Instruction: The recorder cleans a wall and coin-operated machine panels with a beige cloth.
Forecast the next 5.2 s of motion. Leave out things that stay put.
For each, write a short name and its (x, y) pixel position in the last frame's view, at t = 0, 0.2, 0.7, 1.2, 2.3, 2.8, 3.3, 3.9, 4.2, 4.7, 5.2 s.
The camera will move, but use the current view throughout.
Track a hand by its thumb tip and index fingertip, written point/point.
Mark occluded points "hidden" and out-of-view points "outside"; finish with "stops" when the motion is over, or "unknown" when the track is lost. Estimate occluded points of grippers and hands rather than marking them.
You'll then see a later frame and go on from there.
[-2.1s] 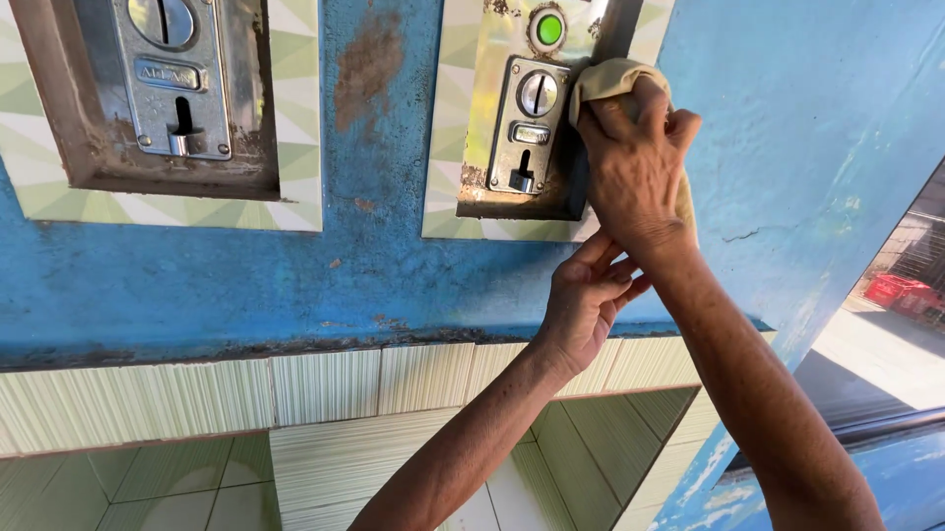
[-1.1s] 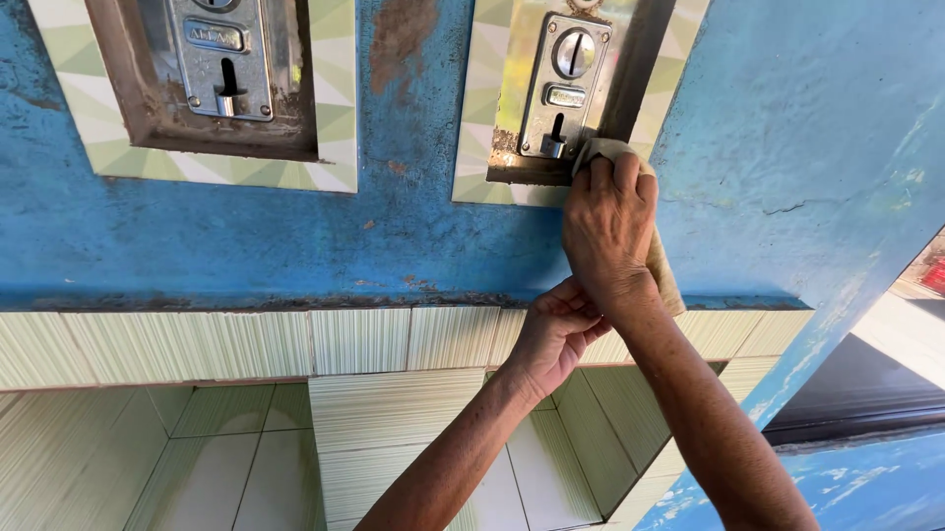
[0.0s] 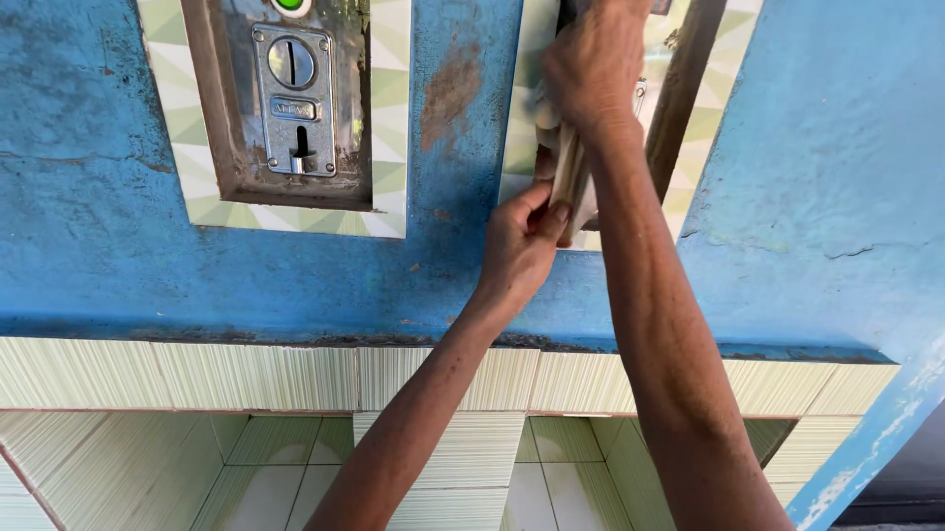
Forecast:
beige cloth: (565, 155) (580, 31) (543, 160) (558, 192) (585, 221) (604, 348) (599, 457) (621, 513) (671, 465) (694, 260) (702, 147)
left hand: (566, 204)/(571, 183) (577, 265)/(585, 248) (574, 363)/(584, 357) (610, 371)/(623, 366) (602, 383)/(610, 380) (571, 376)/(579, 361) (550, 363)/(568, 362) (623, 414)/(637, 406) (652, 502)/(623, 409) (699, 369)/(676, 308) (705, 218)/(715, 178)
right hand: (582, 37)/(572, 0) (570, 98)/(554, 48) (540, 225)/(526, 183) (567, 245)/(541, 215) (586, 249)/(576, 228) (615, 250)/(608, 228) (674, 463)/(679, 486) outside/(638, 496) (693, 411)/(683, 389) (693, 189)/(704, 177) (693, 48)/(711, 41)

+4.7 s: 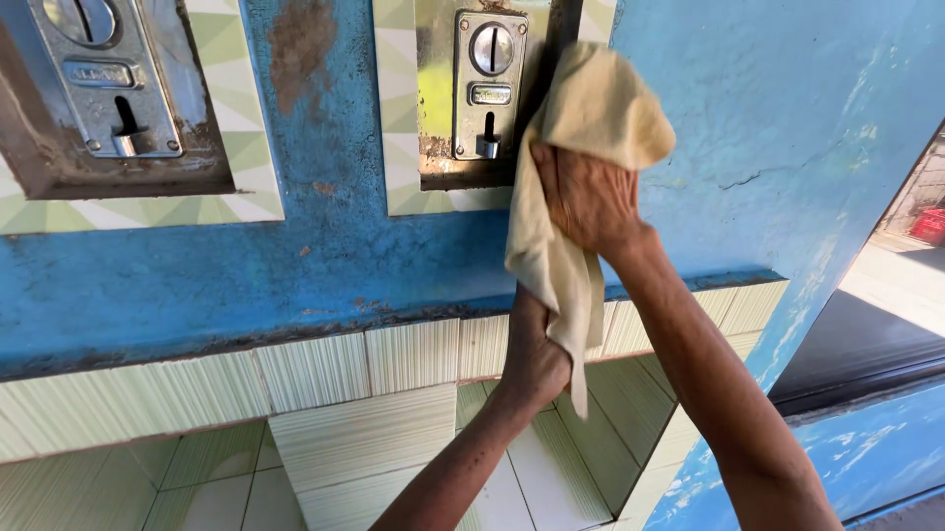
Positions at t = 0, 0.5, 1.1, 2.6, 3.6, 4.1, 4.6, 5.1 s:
beige cloth: (569, 207) (556, 94) (516, 48) (358, 90) (413, 315) (504, 454) (461, 476) (531, 320)
left hand: (584, 308)/(558, 255) (564, 164)/(565, 123) (510, 145)/(510, 86) (358, 202)/(339, 129) (427, 413)/(422, 360) (460, 472)/(451, 437) (448, 434)/(456, 413) (428, 326)/(406, 250)
right hand: (558, 138)/(568, 125) outside outside outside (413, 214)/(416, 198) (575, 443)/(563, 444) (515, 510)/(500, 477) (554, 232)/(534, 210)

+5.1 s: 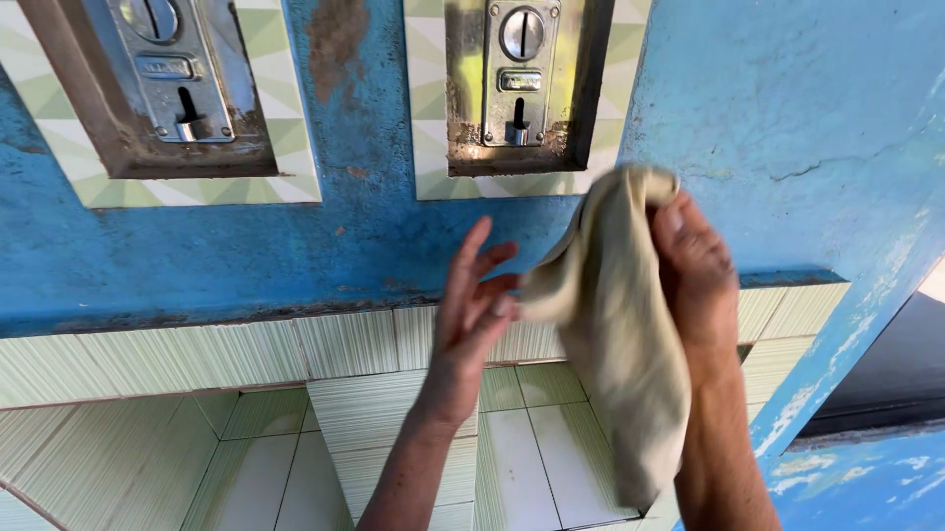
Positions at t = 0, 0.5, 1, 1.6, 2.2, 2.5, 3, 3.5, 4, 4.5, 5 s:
beige cloth: (623, 310) (555, 287) (557, 294) (502, 295) (581, 261) (579, 264) (575, 274) (572, 249) (570, 224) (570, 212) (565, 178)
left hand: (513, 307)/(489, 226) (561, 302)/(543, 248) (572, 291)/(555, 246) (518, 312)/(503, 267) (576, 332)/(553, 269) (586, 313)/(559, 251) (588, 317)/(565, 261) (581, 286)/(558, 227) (577, 270)/(561, 213) (574, 264)/(556, 205) (575, 222)/(558, 169)
right hand: (659, 214)/(636, 188) (541, 215)/(532, 174) (524, 206)/(499, 169) (488, 214)/(470, 166) (594, 189)/(622, 125) (583, 164)/(566, 118) (587, 183)/(566, 130) (593, 142)/(577, 91) (592, 119)/(578, 64) (590, 108)/(557, 50) (540, 49)/(511, 31)

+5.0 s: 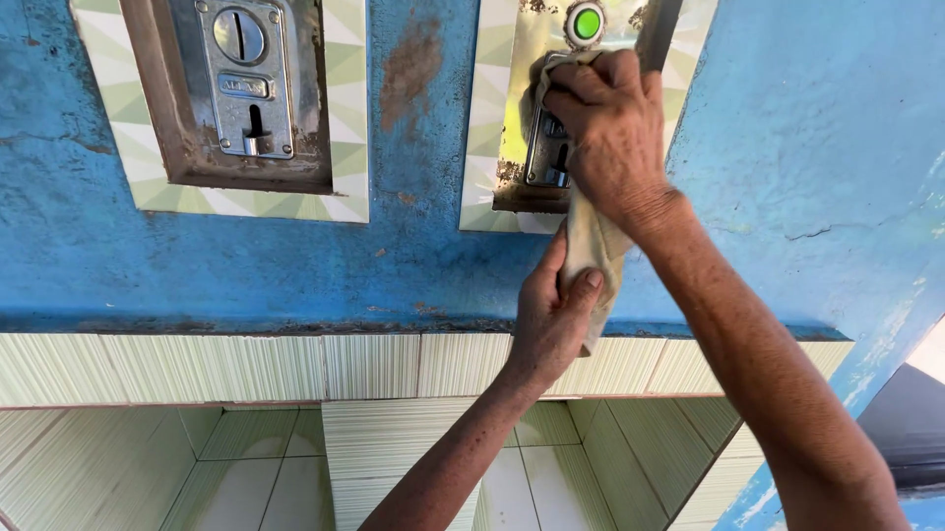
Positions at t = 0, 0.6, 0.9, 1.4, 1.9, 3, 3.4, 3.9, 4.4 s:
beige cloth: (591, 229) (593, 274) (581, 302) (633, 243) (624, 280) (624, 245) (573, 228) (517, 220) (523, 334)
left hand: (600, 270)/(583, 219) (604, 300)/(591, 246) (592, 343)/(580, 292) (636, 288)/(614, 227) (618, 336)/(615, 285) (621, 303)/(612, 246) (575, 275)/(564, 222) (518, 271)/(502, 221) (522, 401)/(515, 351)
right hand: (575, 112)/(550, 95) (556, 157)/(531, 126) (549, 211)/(535, 168) (655, 132)/(632, 83) (621, 180)/(624, 117) (651, 137)/(629, 86) (599, 107)/(580, 75) (532, 90)/(505, 28) (517, 225)/(502, 190)

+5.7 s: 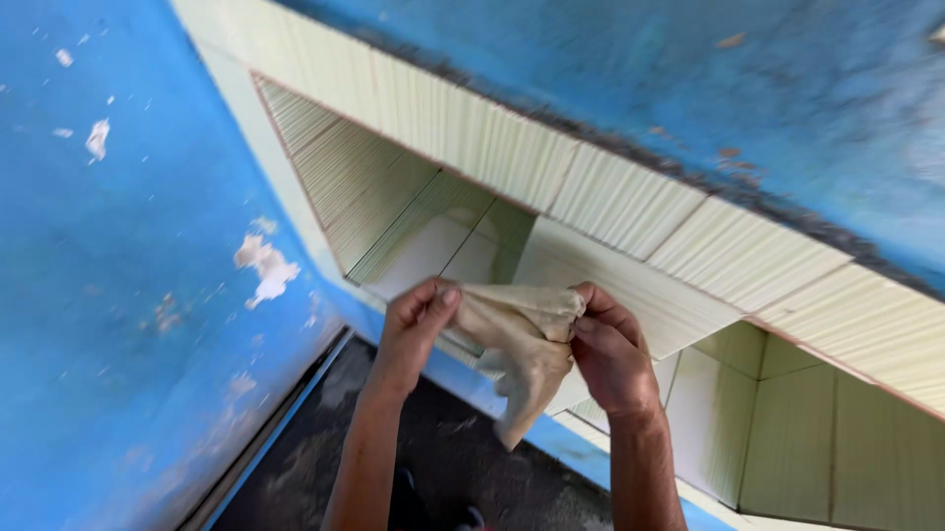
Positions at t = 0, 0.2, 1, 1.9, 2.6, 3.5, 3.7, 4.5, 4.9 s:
beige cloth: (520, 339) (468, 313) (453, 290) outside outside outside outside (506, 68) (570, 171)
left hand: (454, 295)/(468, 301) (425, 246)/(440, 259) (421, 292)/(473, 268) (697, 70)/(744, 34) outside outside outside (489, 152)/(517, 142) (553, 236)/(577, 229)
right hand: (573, 325)/(565, 308) (549, 302)/(545, 295) (463, 252)/(468, 230) outside unknown

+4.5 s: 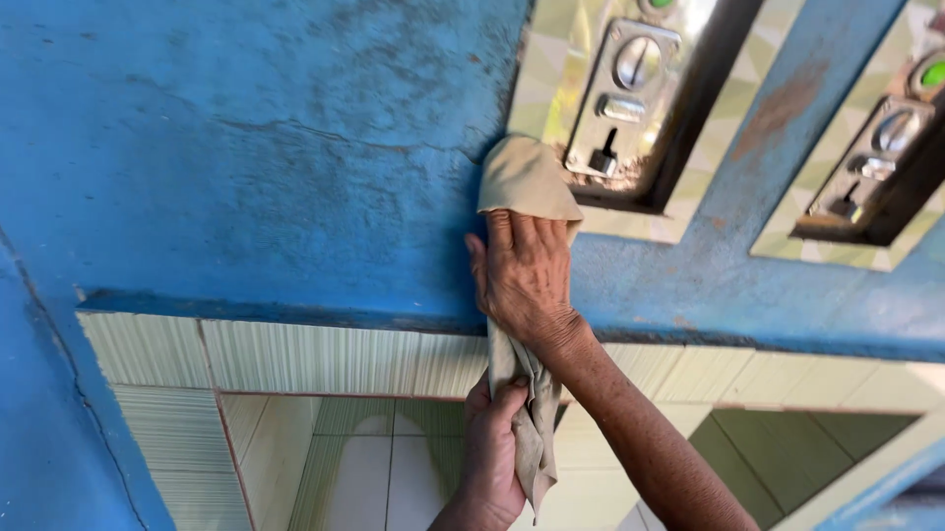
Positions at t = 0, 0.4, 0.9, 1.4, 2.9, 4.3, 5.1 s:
beige cloth: (520, 317) (591, 362) (551, 332) (645, 361) (838, 176) (570, 338) (592, 401)
left hand: (522, 382)/(530, 360) (599, 416)/(605, 398) (556, 421)/(558, 405) (635, 409)/(639, 379) (850, 204)/(864, 172) (557, 395)/(562, 359) (529, 479)/(527, 437)
right hand: (473, 239)/(492, 192) (564, 291)/(561, 245) (516, 285)/(527, 241) (601, 256)/(600, 205) (800, 62)/(769, 51) (588, 207)/(584, 182) (678, 362)/(609, 288)

